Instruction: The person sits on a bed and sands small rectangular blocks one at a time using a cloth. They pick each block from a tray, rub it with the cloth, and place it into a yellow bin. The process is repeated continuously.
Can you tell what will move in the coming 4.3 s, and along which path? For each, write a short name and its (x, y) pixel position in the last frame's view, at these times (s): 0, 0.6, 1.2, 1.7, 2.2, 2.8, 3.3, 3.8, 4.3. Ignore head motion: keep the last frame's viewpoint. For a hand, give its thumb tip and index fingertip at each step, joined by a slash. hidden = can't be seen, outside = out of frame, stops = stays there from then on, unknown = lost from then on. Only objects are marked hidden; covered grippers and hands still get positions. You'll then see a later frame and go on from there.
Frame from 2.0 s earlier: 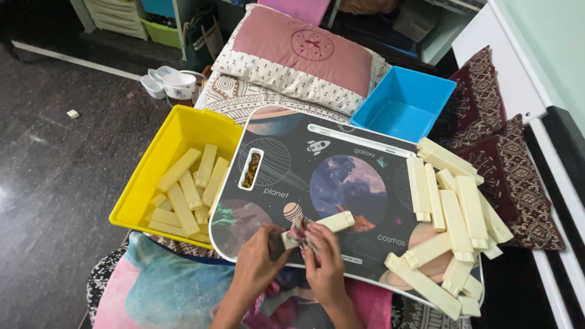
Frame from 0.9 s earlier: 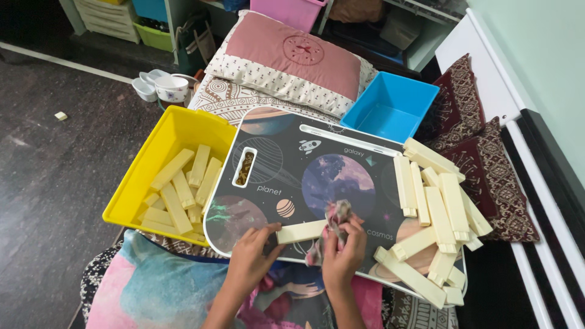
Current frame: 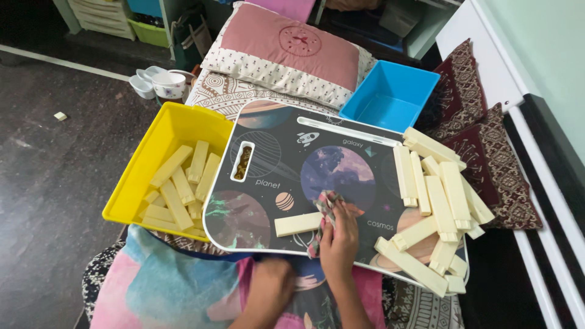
cream rectangular plastic block: (309, 222) (306, 222) (306, 221) (302, 212) (301, 216) (312, 218) (306, 221) (304, 218) (301, 216)
pink and grey patterned cloth: (326, 215) (324, 213) (327, 213) (323, 208) (321, 207) (292, 210) (301, 216) (323, 206) (314, 205)
left hand: (287, 277)/(285, 267) (263, 238)/(252, 228) (296, 286)/(294, 274) (272, 229)/(264, 200) (274, 233)/(268, 219) (280, 238)/(270, 213) stops
right hand: (329, 219)/(335, 202) (325, 219)/(331, 201) (330, 219)/(335, 205) (322, 217)/(329, 197) (329, 218)/(329, 199) (290, 240)/(283, 213) (302, 237)/(297, 211) (322, 225)/(328, 200) (311, 230)/(316, 200)

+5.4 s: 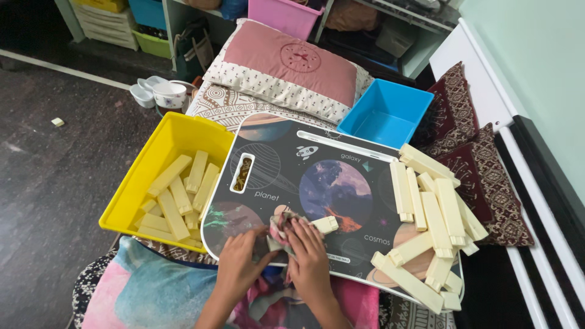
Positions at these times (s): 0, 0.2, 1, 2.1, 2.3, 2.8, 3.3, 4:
pink and grey patterned cloth: (286, 228) (297, 225) (313, 222) (312, 221) stops
left hand: (275, 253)/(264, 230) (275, 254)/(266, 234) (277, 254)/(268, 234) (275, 254)/(266, 232) (275, 253)/(267, 233) (275, 253)/(267, 233) (279, 266)/(275, 260) (259, 249)/(251, 241)
right hand: (293, 254)/(288, 227) (302, 248)/(302, 222) (313, 241)/(320, 218) (312, 240)/(318, 220) stops

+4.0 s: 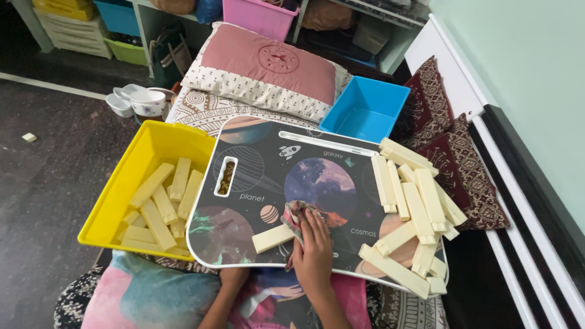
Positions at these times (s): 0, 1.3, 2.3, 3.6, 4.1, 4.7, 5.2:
pink and grey patterned cloth: (297, 218) (296, 220) (295, 222) (297, 218) (264, 226) (327, 245) (317, 214)
left hand: (250, 254)/(242, 246) (251, 248)/(245, 238) (256, 262)/(244, 251) (257, 255)/(249, 232) (250, 256)/(247, 237) (263, 251)/(256, 247) (273, 256)/(262, 243)
right hand: (298, 238)/(303, 219) (297, 238)/(300, 217) (297, 239)/(299, 218) (301, 242)/(304, 211) (261, 259)/(253, 230) (331, 241)/(342, 233) (318, 228)/(313, 201)

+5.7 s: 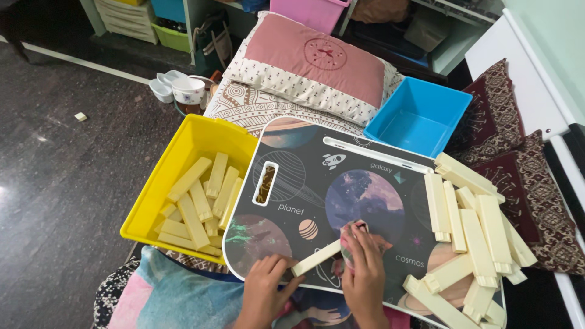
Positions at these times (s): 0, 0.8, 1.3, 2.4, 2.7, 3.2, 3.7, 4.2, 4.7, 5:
cream rectangular plastic block: (324, 253) (329, 248) (328, 250) (331, 254) (333, 256) (332, 257) (331, 260) (330, 258) (341, 244) (336, 254)
pink and grey patterned cloth: (355, 240) (305, 288) (371, 272) (358, 244) (373, 249) (356, 242) (352, 243) (354, 245) (322, 256) (328, 255)
left hand: (301, 280)/(294, 264) (294, 274)/(284, 256) (305, 282)/(292, 257) (306, 283)/(300, 257) (305, 282)/(300, 256) (306, 285)/(300, 259) (306, 287)/(300, 262) (303, 286)/(296, 259) (294, 283)/(289, 255) (295, 287)/(287, 265)
right hand: (350, 262)/(347, 233) (316, 293)/(306, 278) (376, 270)/(376, 261) (356, 256)/(365, 235) (376, 258)/(400, 241) (349, 252)/(357, 232) (346, 253)/(353, 234) (350, 256)/(354, 235) (303, 281)/(301, 267) (321, 266)/(321, 255)

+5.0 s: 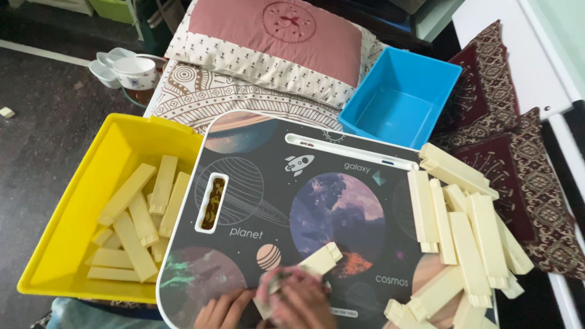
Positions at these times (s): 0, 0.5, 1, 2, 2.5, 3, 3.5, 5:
cream rectangular plastic block: (302, 277) (297, 277) (297, 274) (295, 278) (295, 279) (288, 286) (289, 295) (292, 307)
pink and grey patterned cloth: (289, 285) (330, 250) (315, 267) (273, 303) (276, 301) (321, 274) (339, 277) (337, 293)
left hand: (257, 315)/(246, 290) (249, 308)/(253, 293) (249, 310)/(250, 292) (248, 318)/(241, 293) (257, 323)/(243, 296) (261, 325)/(245, 300) outside/(247, 304) outside/(247, 319)
right hand: (281, 299)/(279, 288) (333, 276)/(339, 252) (298, 295)/(306, 274) outside (264, 328)/(264, 324) (310, 291)/(311, 281) (320, 291)/(325, 266) (331, 307)/(332, 287)

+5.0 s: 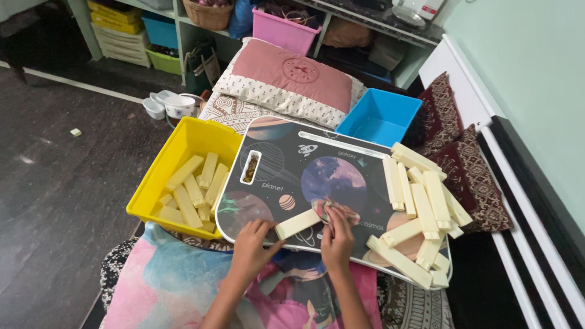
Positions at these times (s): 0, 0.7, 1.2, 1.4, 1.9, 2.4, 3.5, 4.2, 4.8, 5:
cream rectangular plastic block: (303, 220) (304, 213) (301, 215) (302, 217) (304, 216) (303, 215) (317, 209) stops
pink and grey patterned cloth: (333, 213) (338, 202) (320, 201) (319, 203) (316, 212) (329, 200) (313, 214) stops
left hand: (281, 242)/(274, 224) (283, 237)/(274, 219) (283, 238)/(275, 220) (284, 239)/(274, 222) (285, 238)/(275, 221) (284, 238)/(275, 221) (272, 252)/(259, 237) (271, 251)/(260, 241) (269, 243)/(259, 234) (295, 277)/(291, 273)
right hand: (329, 225)/(329, 208) (333, 214)/(340, 197) (317, 215)/(319, 198) (318, 214)/(318, 200) (326, 218)/(324, 205) (330, 216)/(329, 194) (305, 227)/(300, 212) (304, 228)/(298, 212) (302, 228)/(298, 213) (311, 224)/(305, 210)

